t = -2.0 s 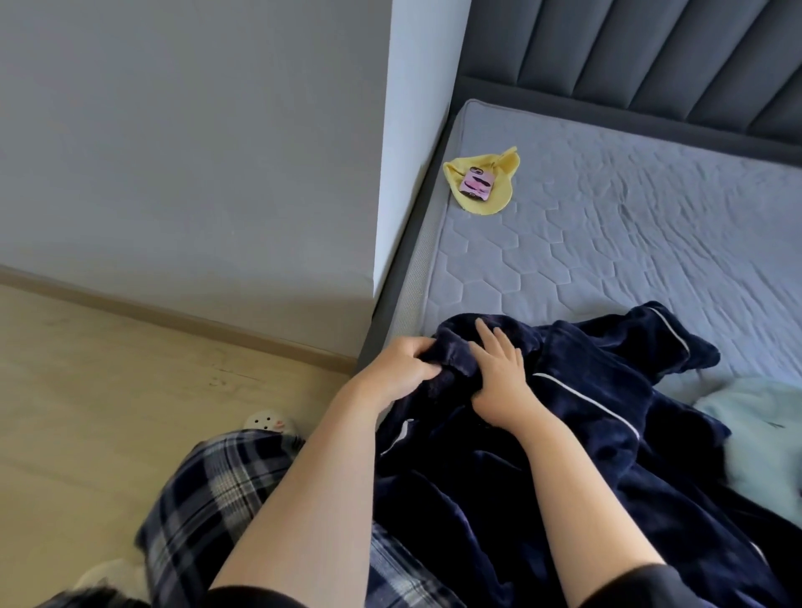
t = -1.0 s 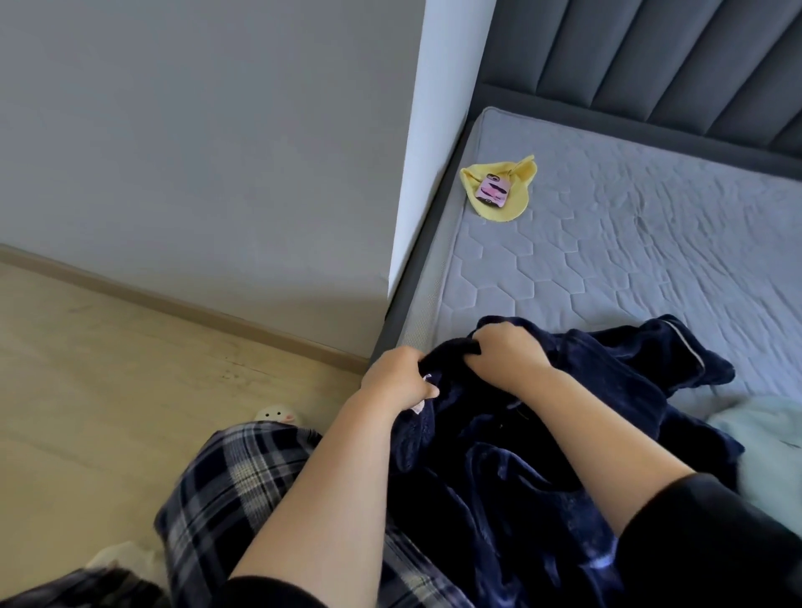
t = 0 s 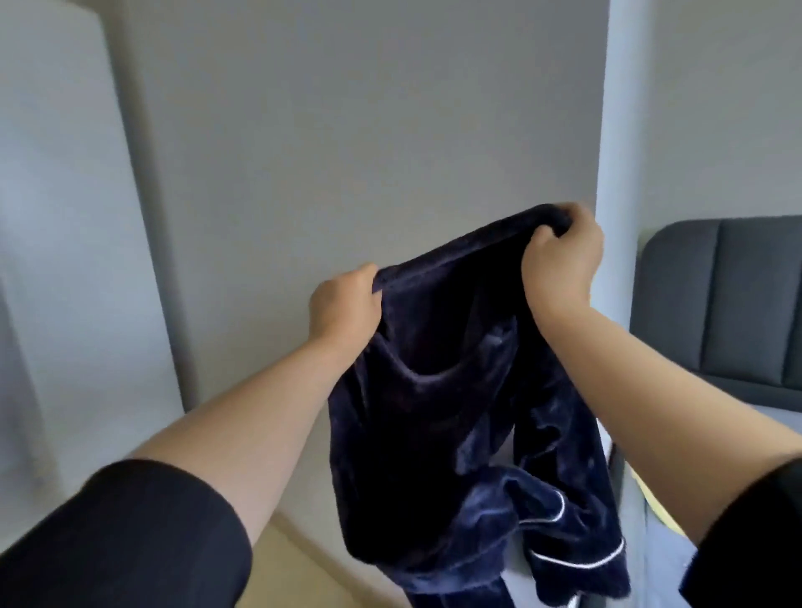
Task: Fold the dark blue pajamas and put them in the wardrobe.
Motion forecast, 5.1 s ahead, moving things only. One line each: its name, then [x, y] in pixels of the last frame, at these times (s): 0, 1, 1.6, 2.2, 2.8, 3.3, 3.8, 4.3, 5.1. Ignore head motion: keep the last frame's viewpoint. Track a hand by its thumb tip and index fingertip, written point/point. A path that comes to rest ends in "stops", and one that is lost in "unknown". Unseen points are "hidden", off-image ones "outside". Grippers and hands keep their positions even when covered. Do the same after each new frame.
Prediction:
dark blue pajama top: [457, 432] [387, 525] [411, 547] [410, 574] [502, 503] outside outside outside outside
left hand: [371, 283]/[369, 293] [316, 383]/[308, 385] [304, 386]/[309, 383] [292, 470]/[328, 450] [393, 258]/[389, 260] [711, 115]/[637, 117] [679, 578]/[676, 588] [750, 501]/[694, 437] outside
right hand: [555, 235]/[541, 210] [452, 286]/[433, 286] [472, 368]/[474, 380] [488, 356]/[498, 364] [771, 216]/[760, 232] unknown

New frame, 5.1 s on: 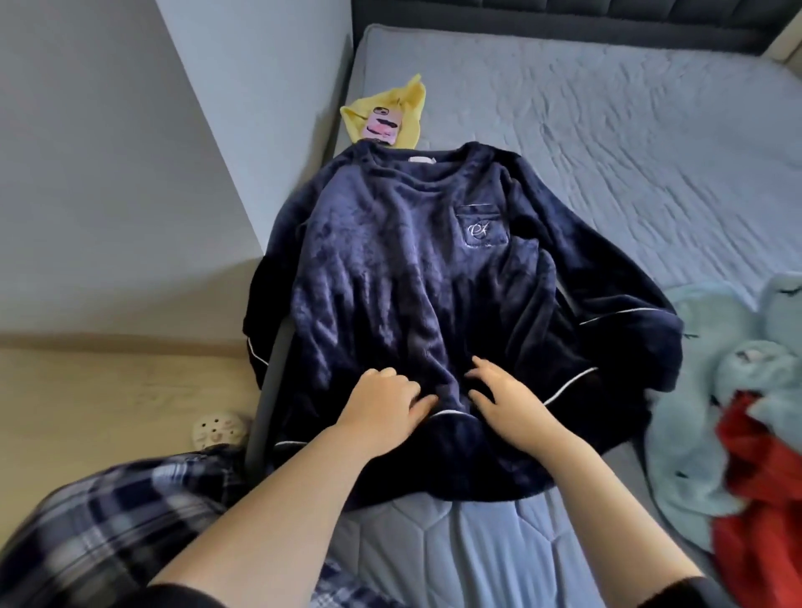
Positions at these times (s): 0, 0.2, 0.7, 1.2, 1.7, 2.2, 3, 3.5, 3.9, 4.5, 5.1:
dark blue pajama top: [439, 320] [440, 322] [436, 297] [428, 335] [429, 335] [420, 346] [416, 331] [413, 337] [414, 336] [417, 332] [411, 324]
left hand: [436, 393]/[409, 402] [438, 492]/[435, 398] [348, 392]/[358, 400] [429, 432]/[428, 391] [411, 420]/[408, 372] [351, 341]/[370, 344] [316, 352]/[324, 358] [322, 343]/[329, 350] [325, 378]/[329, 377] [390, 380]/[376, 330] [376, 408]/[382, 359]
right hand: [472, 389]/[462, 371] [527, 474]/[496, 412] [548, 389]/[552, 371] [570, 400]/[575, 389] [627, 343]/[641, 377] [428, 294]/[439, 342] [415, 381]/[410, 384] [435, 350]/[409, 372] [427, 382]/[425, 383] [456, 296]/[454, 305] [487, 297]/[500, 292]

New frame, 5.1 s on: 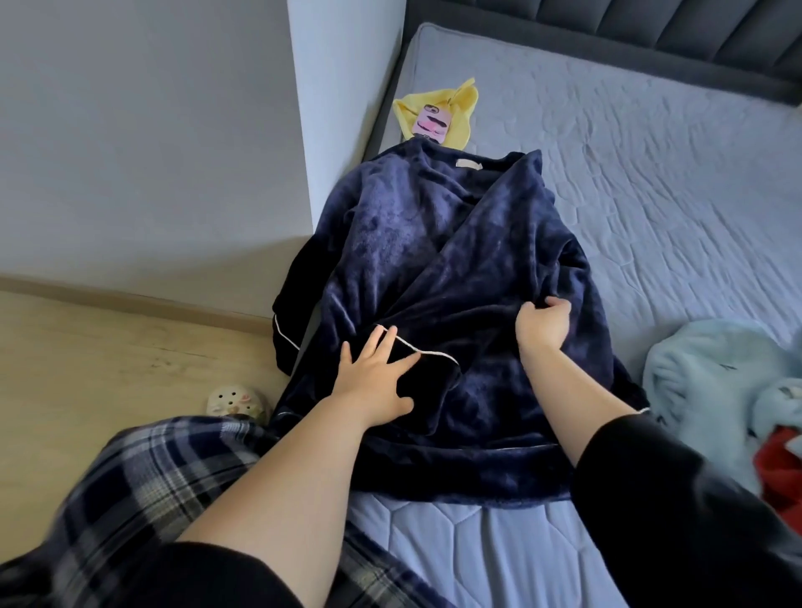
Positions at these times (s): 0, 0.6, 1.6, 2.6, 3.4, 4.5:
left hand: [410, 398]/[418, 351] [350, 355]/[355, 343] [298, 315]/[301, 322] [270, 250]/[268, 250] [359, 309]/[369, 304] [370, 316]/[375, 308]
right hand: [526, 304]/[538, 301] [409, 399]/[409, 344] [394, 308]/[429, 281] [392, 314]/[424, 286] [470, 294]/[455, 312] [524, 355]/[540, 353]

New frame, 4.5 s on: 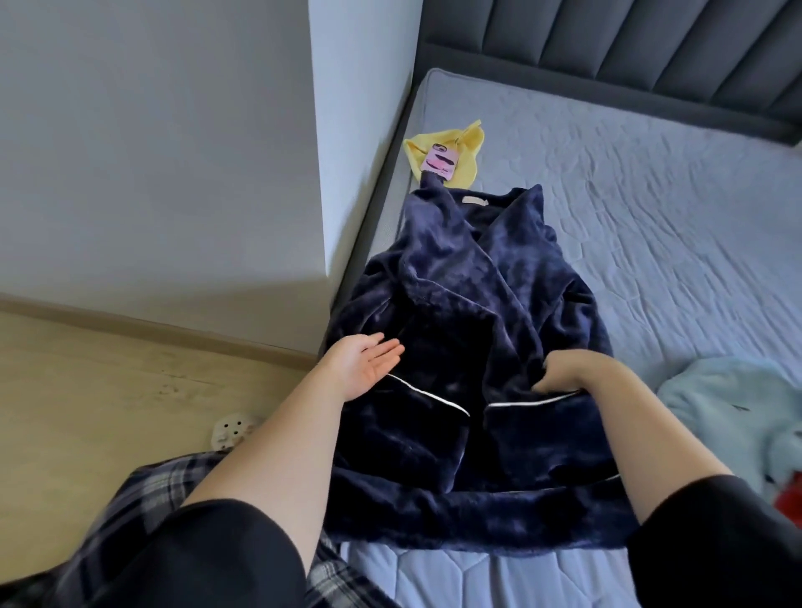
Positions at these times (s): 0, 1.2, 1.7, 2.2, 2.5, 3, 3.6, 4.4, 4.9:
left hand: [380, 348]/[385, 339] [403, 268]/[411, 276] [435, 336]/[438, 330] [467, 399]/[476, 387] [417, 362]/[424, 344] [408, 358]/[395, 321] [394, 277]/[402, 274] [334, 391]/[328, 397] [281, 404]/[275, 377]
right hand: [534, 390]/[550, 389] [504, 335]/[524, 316] [557, 347]/[559, 381] [570, 424]/[584, 404] [567, 390]/[573, 350] [467, 327]/[468, 296] [425, 316]/[443, 288] [419, 310]/[433, 287] [388, 388]/[401, 347]

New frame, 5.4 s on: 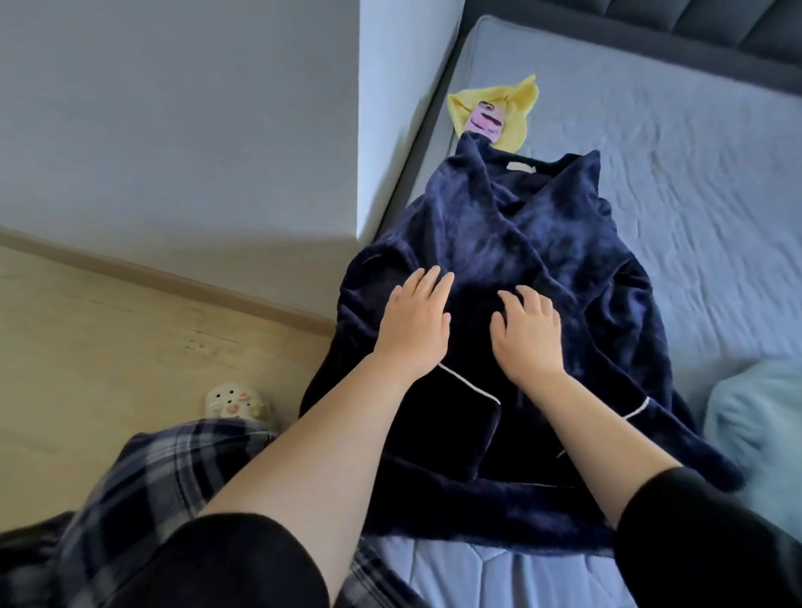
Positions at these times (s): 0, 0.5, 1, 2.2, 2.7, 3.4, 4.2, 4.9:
dark blue pajama top: [501, 345] [501, 345] [491, 331] [514, 352] [504, 378] [502, 361] [498, 344] [530, 325]
left hand: [444, 309]/[445, 267] [487, 237]/[489, 196] [489, 252]/[485, 214] [448, 224]/[453, 224] [414, 300]/[409, 283] [470, 286]/[456, 250] [473, 261]/[469, 231] [440, 207]/[452, 203]
right hand: [497, 313]/[506, 291] [529, 241]/[521, 244] [520, 185]/[534, 158] [575, 282]/[552, 278] [622, 347]/[612, 329] [566, 285]/[587, 264] [549, 278]/[558, 255] [601, 228]/[591, 219]

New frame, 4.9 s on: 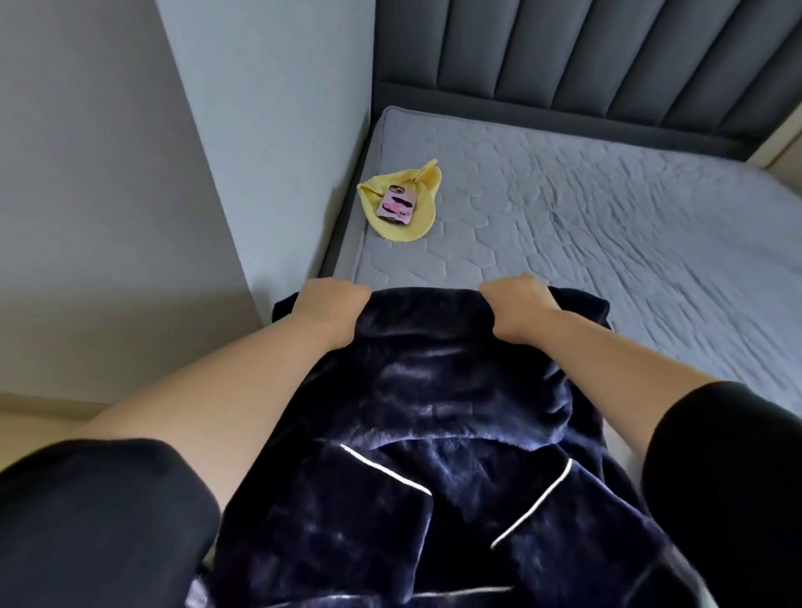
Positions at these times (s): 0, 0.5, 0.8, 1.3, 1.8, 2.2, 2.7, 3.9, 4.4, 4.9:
dark blue pajama top: [445, 432] [440, 462] [441, 484] [429, 497] [429, 497] [429, 497] [440, 481] [273, 569] [307, 555] [424, 483]
left hand: [341, 311]/[353, 306] [342, 436]/[368, 406] [332, 528]/[344, 516] [387, 418]/[384, 428] [401, 454]/[395, 405] [342, 427]/[324, 386] [283, 431]/[255, 463] [179, 398]/[185, 378] [166, 357]/[241, 342] [409, 453]/[432, 431]
right hand: [503, 309]/[492, 303] [536, 442]/[533, 413] [547, 552]/[525, 521] [433, 437]/[446, 395] [532, 410]/[549, 390] [419, 423]/[432, 385] [416, 426]/[428, 386] [301, 402]/[320, 378] [321, 395]/[302, 406] [449, 391]/[446, 381]

